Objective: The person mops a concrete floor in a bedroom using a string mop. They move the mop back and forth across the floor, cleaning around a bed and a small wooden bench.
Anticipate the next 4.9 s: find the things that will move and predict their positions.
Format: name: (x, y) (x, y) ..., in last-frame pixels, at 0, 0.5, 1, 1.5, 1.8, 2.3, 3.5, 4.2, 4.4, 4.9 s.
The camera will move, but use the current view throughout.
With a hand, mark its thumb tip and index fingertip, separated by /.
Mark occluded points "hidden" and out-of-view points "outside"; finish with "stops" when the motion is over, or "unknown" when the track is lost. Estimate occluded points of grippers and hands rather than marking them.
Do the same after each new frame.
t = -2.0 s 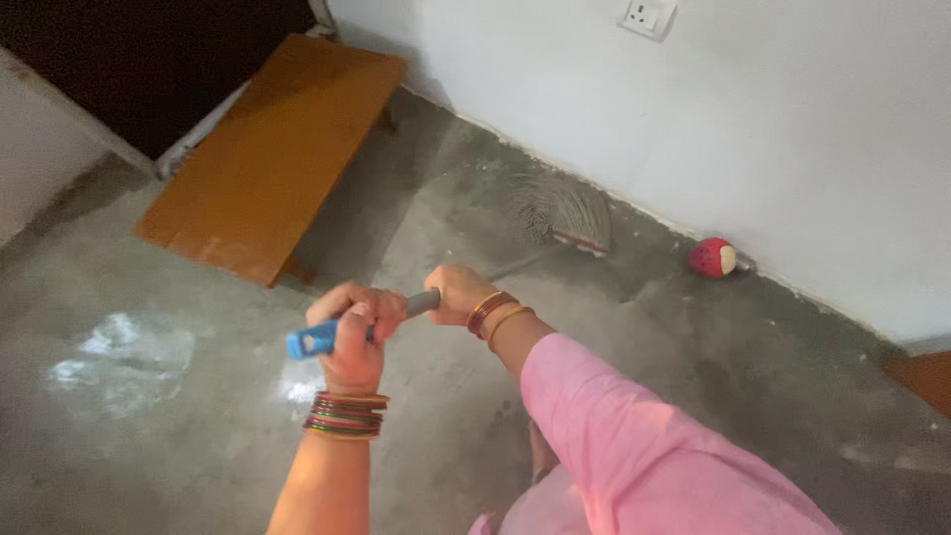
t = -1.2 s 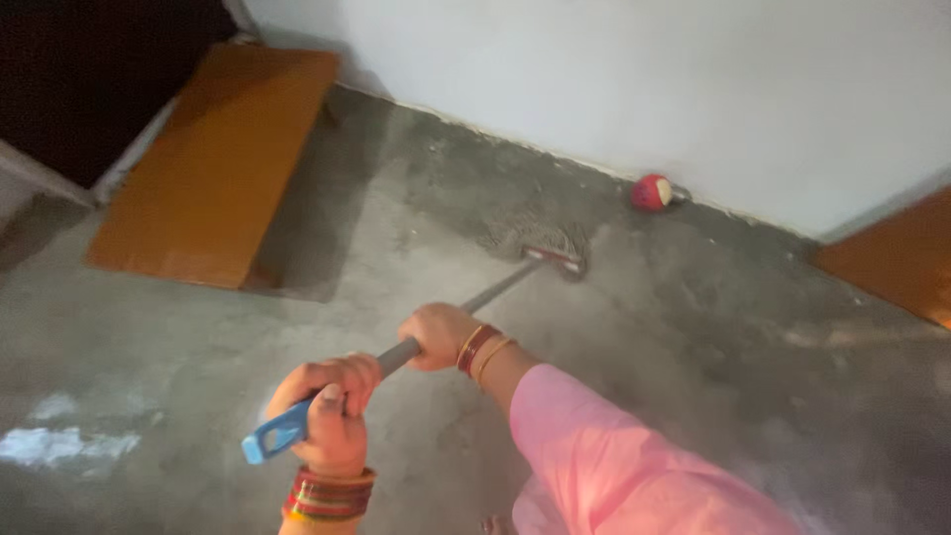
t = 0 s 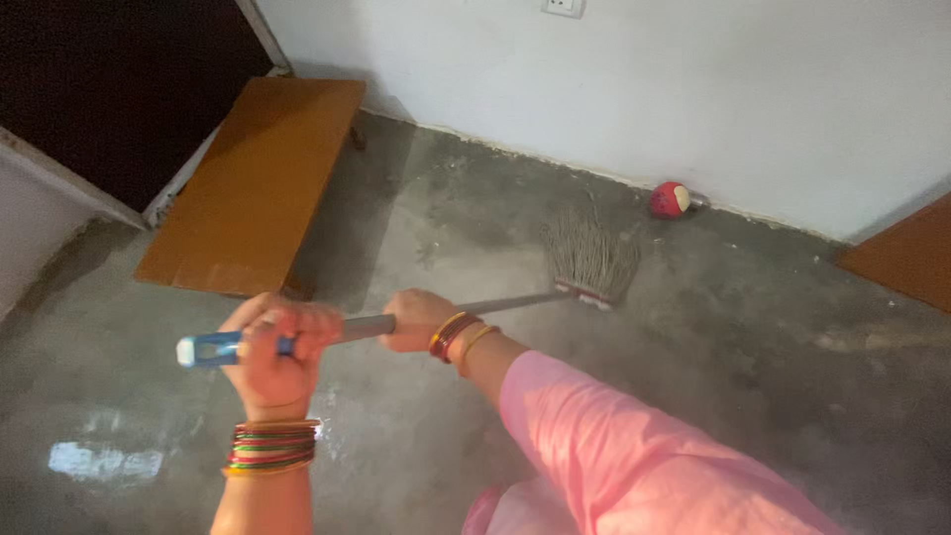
string mop with grey pole and blue grip: (475, 308) (552, 317) (632, 282) (559, 284) (480, 326) (243, 485) outside outside outside outside
left hand: (279, 321)/(289, 338) (427, 378)/(426, 389) (566, 356)/(563, 361) (473, 330)/(475, 342) (341, 385)/(349, 403) outside outside outside unknown
right hand: (388, 334)/(397, 335) (479, 359)/(486, 355) (578, 346)/(577, 333) (501, 333)/(504, 326) (412, 365)/(424, 361) outside/(218, 527) outside outside outside outside

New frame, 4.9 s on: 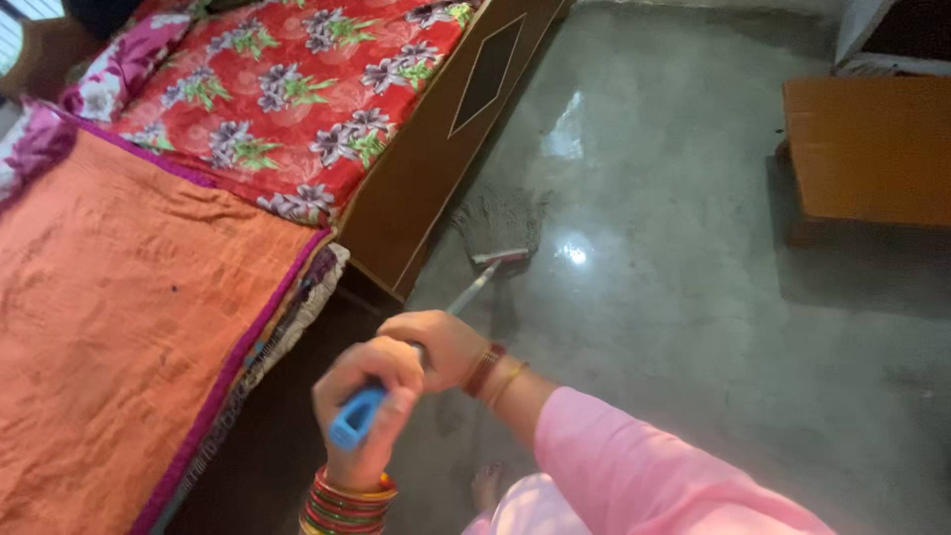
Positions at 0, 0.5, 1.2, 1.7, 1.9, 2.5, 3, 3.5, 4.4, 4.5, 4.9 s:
string mop with grey pole and blue grip: (458, 305) (471, 350) outside outside (383, 511) outside outside outside (276, 474) (266, 505) outside
left hand: (411, 392)/(396, 394) (431, 436)/(437, 444) outside outside outside outside outside outside outside outside outside
right hand: (398, 376)/(384, 343) (429, 414)/(433, 392) outside outside outside outside outside outside (333, 503)/(324, 493) (329, 534)/(317, 526) outside

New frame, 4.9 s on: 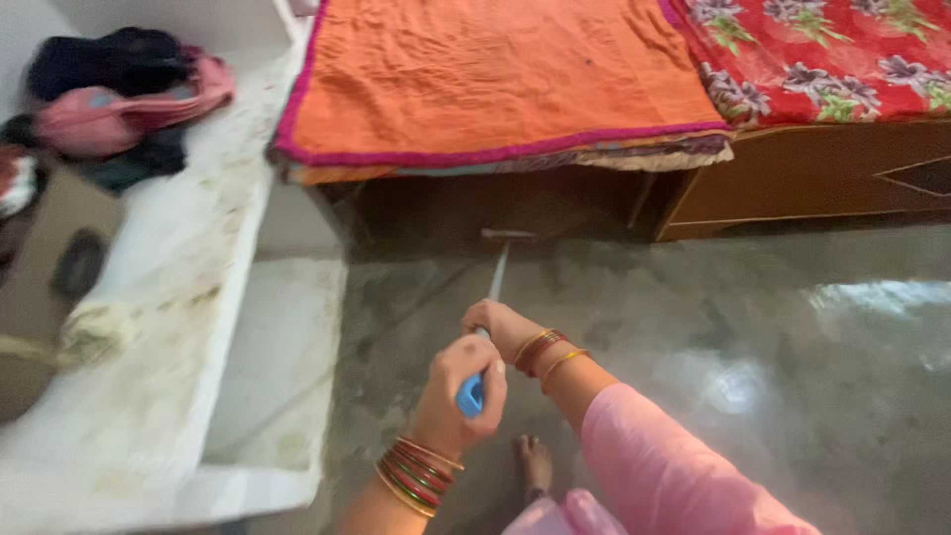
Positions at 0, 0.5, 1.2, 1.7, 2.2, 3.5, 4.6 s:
string mop with grey pole and blue grip: (495, 291) (352, 447) (408, 226) (423, 218) (395, 271) (352, 238) (386, 247)
left hand: (496, 366)/(496, 368) (242, 513)/(264, 516) (395, 274)/(397, 273) (437, 273)/(434, 266) (441, 349)/(431, 345) (380, 255)/(375, 256) (421, 312)/(415, 306)
right hand: (475, 351)/(474, 340) (317, 453)/(311, 439) (402, 286)/(401, 278) (429, 271)/(427, 262) (416, 339)/(410, 331) (383, 301)/(383, 292) (413, 301)/(406, 299)

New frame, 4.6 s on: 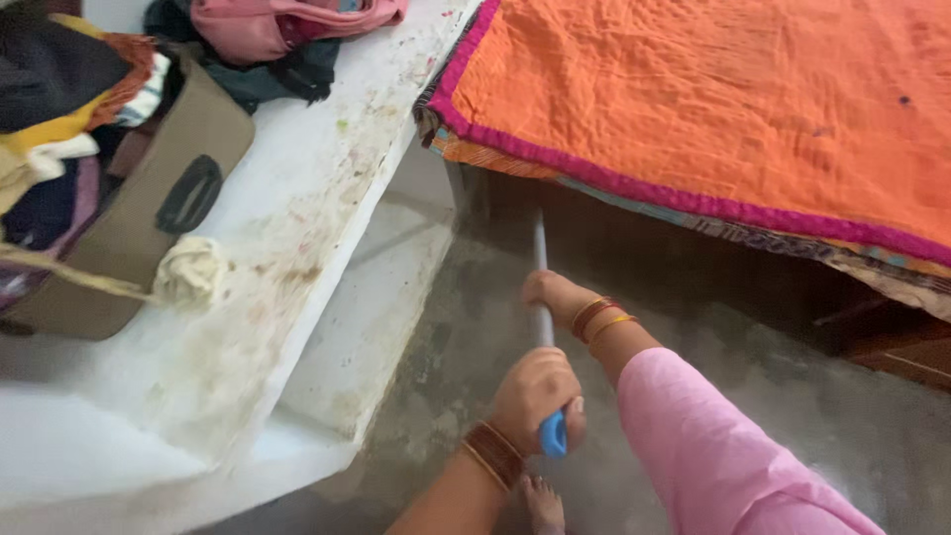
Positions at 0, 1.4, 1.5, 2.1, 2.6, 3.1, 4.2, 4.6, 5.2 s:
string mop with grey pole and blue grip: (541, 263) outside outside (407, 453) (391, 470) outside outside outside outside
left hand: (576, 399)/(572, 391) outside outside outside outside outside outside outside outside
right hand: (538, 317)/(533, 313) outside outside (424, 468)/(409, 467) (412, 481)/(399, 474) outside outside outside outside

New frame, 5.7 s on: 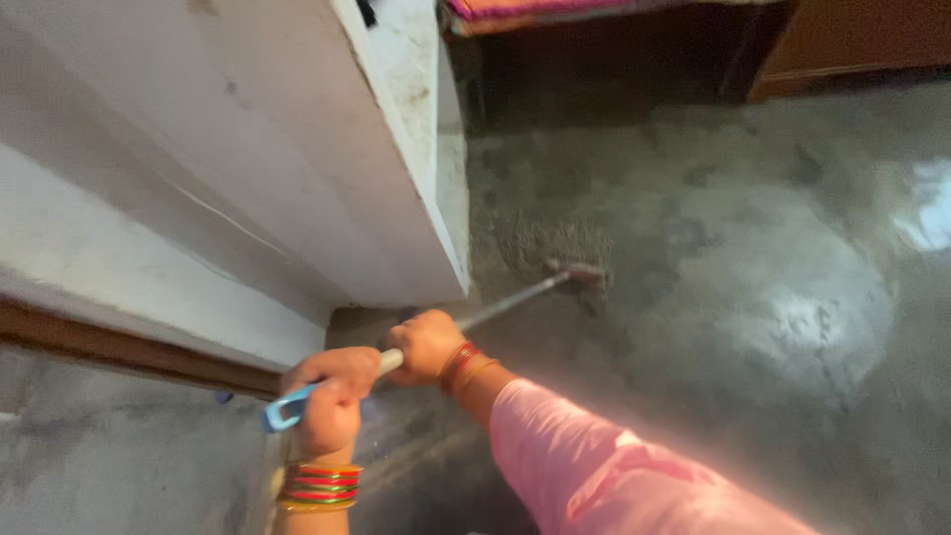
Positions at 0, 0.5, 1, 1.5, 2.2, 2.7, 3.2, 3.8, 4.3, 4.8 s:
string mop with grey pole and blue grip: (470, 322) (576, 210) (569, 196) (479, 206) (678, 167) (738, 141) (625, 134) (682, 172) (844, 194) (860, 176)
left hand: (342, 377)/(348, 382) (552, 265)/(550, 259) (519, 230)/(513, 230) (350, 157)/(347, 178) (622, 189)/(621, 185) (693, 160)/(695, 153) (558, 54)/(555, 80) (609, 132)/(602, 142) (784, 216)/(789, 207) (798, 178)/(789, 176)
right hand: (389, 367)/(400, 353) (532, 274)/(538, 258) (513, 231)/(521, 228) (410, 207)/(421, 202) (615, 205)/(623, 203) (678, 187)/(681, 177) (563, 120)/(574, 121) (598, 192)/(615, 191) (755, 222)/(764, 224) (749, 195)/(761, 196)

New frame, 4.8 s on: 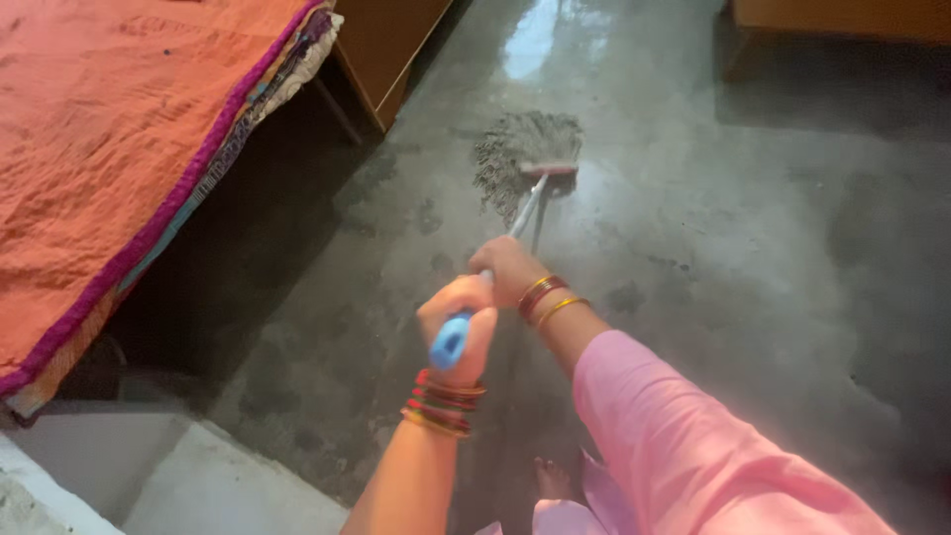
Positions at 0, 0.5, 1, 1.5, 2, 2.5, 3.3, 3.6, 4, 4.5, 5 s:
string mop with grey pole and blue grip: (516, 230) (447, 420) (536, 437) (630, 262) (648, 293) (592, 481) (736, 473) (825, 409) (861, 372) outside outside
left hand: (491, 309)/(483, 313) (246, 461)/(253, 485) outside (621, 353)/(616, 350) (647, 399)/(638, 397) (449, 531)/outside outside outside (896, 520)/(868, 503) outside outside
right hand: (465, 293)/(473, 283) (353, 396)/(365, 387) (458, 447)/(474, 438) (579, 316)/(586, 311) (598, 343)/(598, 333) (472, 428)/(481, 419) (620, 462)/(636, 464) (725, 442)/(737, 438) (734, 381)/(747, 382) (680, 511)/(690, 498) outside

